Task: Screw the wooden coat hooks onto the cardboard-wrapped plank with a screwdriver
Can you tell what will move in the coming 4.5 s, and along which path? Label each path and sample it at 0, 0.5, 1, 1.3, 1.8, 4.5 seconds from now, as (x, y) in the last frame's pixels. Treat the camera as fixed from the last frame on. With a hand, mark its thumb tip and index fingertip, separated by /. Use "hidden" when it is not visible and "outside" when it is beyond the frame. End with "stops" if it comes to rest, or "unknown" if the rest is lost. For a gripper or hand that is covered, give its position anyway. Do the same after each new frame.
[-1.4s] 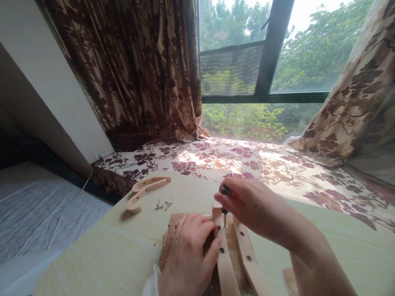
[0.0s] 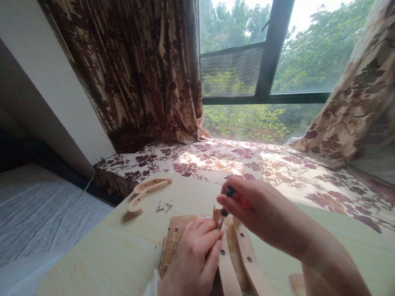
black and red screwdriver: (227, 202) (225, 203) (225, 198) (221, 201) (220, 198) (214, 224)
cardboard-wrapped plank with wooden hooks: (209, 255) (207, 252) (207, 248) (208, 248) (207, 249) outside
left hand: (219, 239)/(232, 236) (222, 241)/(230, 235) (221, 242)/(232, 228) stops
right hand: (222, 199)/(234, 208) (219, 201)/(233, 211) (220, 196)/(231, 202) (216, 204)/(216, 206) (214, 198)/(220, 201) (209, 227)/(216, 229)

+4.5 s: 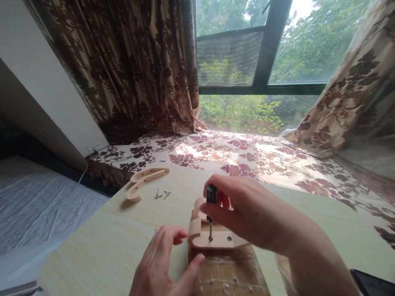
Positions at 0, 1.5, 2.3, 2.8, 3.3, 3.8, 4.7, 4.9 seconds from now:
black and red screwdriver: (211, 204) (206, 211) (211, 212) (214, 207) (208, 205) (209, 204) (209, 204) (212, 206)
right hand: (207, 207)/(214, 209) (207, 219)/(217, 223) (205, 217)/(213, 220) (207, 211)/(215, 214) (203, 211)/(215, 212) (205, 208)/(214, 211) (205, 207)/(214, 210) (210, 210)/(208, 208)

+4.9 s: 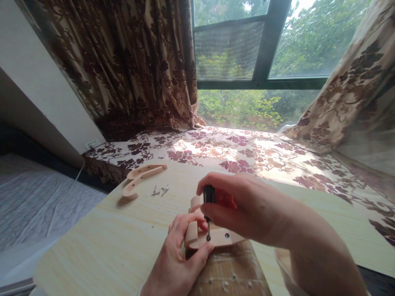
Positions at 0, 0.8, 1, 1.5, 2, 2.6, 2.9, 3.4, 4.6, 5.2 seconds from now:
right hand: (206, 208)/(204, 205) (204, 208)/(205, 207) (203, 210)/(202, 212) (203, 208)/(207, 209) (203, 208)/(209, 210) (206, 208)/(206, 206) (203, 203)/(215, 202) (201, 209)/(208, 209) (201, 211)/(209, 216) (200, 202)/(216, 202)

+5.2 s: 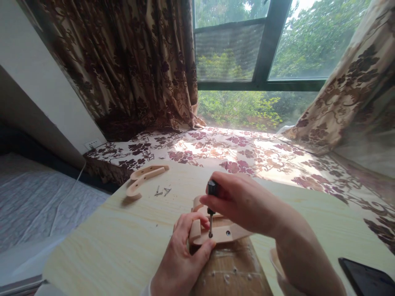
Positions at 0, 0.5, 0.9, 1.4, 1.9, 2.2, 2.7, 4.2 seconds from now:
black and red screwdriver: (212, 200) (206, 224) (207, 216) (206, 214) (207, 216) (207, 220) (208, 220) (209, 214)
cardboard-wrapped plank with wooden hooks: (228, 257) (231, 271) (232, 273) (231, 272) stops
right hand: (204, 201)/(219, 202) (210, 217)/(209, 222) (210, 215)/(209, 214) (210, 212)/(215, 216) (209, 213)/(214, 218) (215, 219)/(216, 223) (216, 217)/(214, 220) (210, 213)/(211, 212)

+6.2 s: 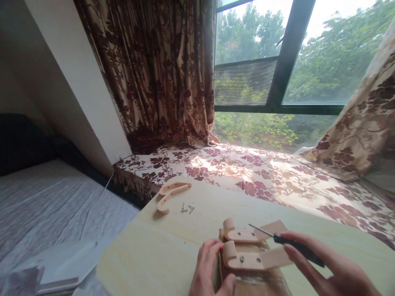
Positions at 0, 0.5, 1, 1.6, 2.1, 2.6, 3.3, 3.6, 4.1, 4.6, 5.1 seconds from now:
black and red screwdriver: (293, 245) (285, 244) (286, 244) (287, 244) (297, 251) (282, 241) (281, 244) (278, 244) (258, 231) (253, 221) (253, 224)
cardboard-wrapped plank with wooden hooks: (250, 274) (250, 267) (248, 274) (252, 274) (245, 275) (243, 270) (244, 271) (243, 271) (237, 270) (230, 267) (231, 267)
left hand: (227, 276)/(224, 246) (227, 261)/(226, 237) (228, 275)/(226, 242) (245, 291)/(239, 246) (221, 290)/(240, 261) (260, 259)/(260, 259) (257, 253)/(259, 259) (256, 251)/(259, 258) (247, 247)/(250, 255) (243, 244)/(247, 251) (243, 245)/(245, 252)

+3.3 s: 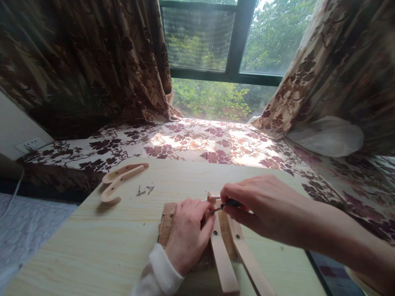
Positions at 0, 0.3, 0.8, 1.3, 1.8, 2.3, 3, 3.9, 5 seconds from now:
black and red screwdriver: (228, 203) (226, 204) (208, 198) (205, 190) (205, 192) (202, 192) (200, 196) (204, 194) hidden
cardboard-wrapped plank with wooden hooks: (199, 235) (199, 235) (194, 237) (188, 236) (188, 236) stops
left hand: (211, 215)/(213, 219) (210, 214)/(213, 218) (203, 213)/(205, 219) (200, 211)/(203, 216) (200, 212)/(202, 218) (197, 212)/(199, 218) (198, 212)/(200, 219) stops
right hand: (229, 207)/(236, 211) (228, 207)/(234, 212) (208, 200)/(219, 207) (206, 193)/(211, 196) (206, 197)/(207, 197) (205, 193)/(209, 199) (207, 198)/(209, 203) (209, 195)/(212, 200) (205, 194)/(213, 200)

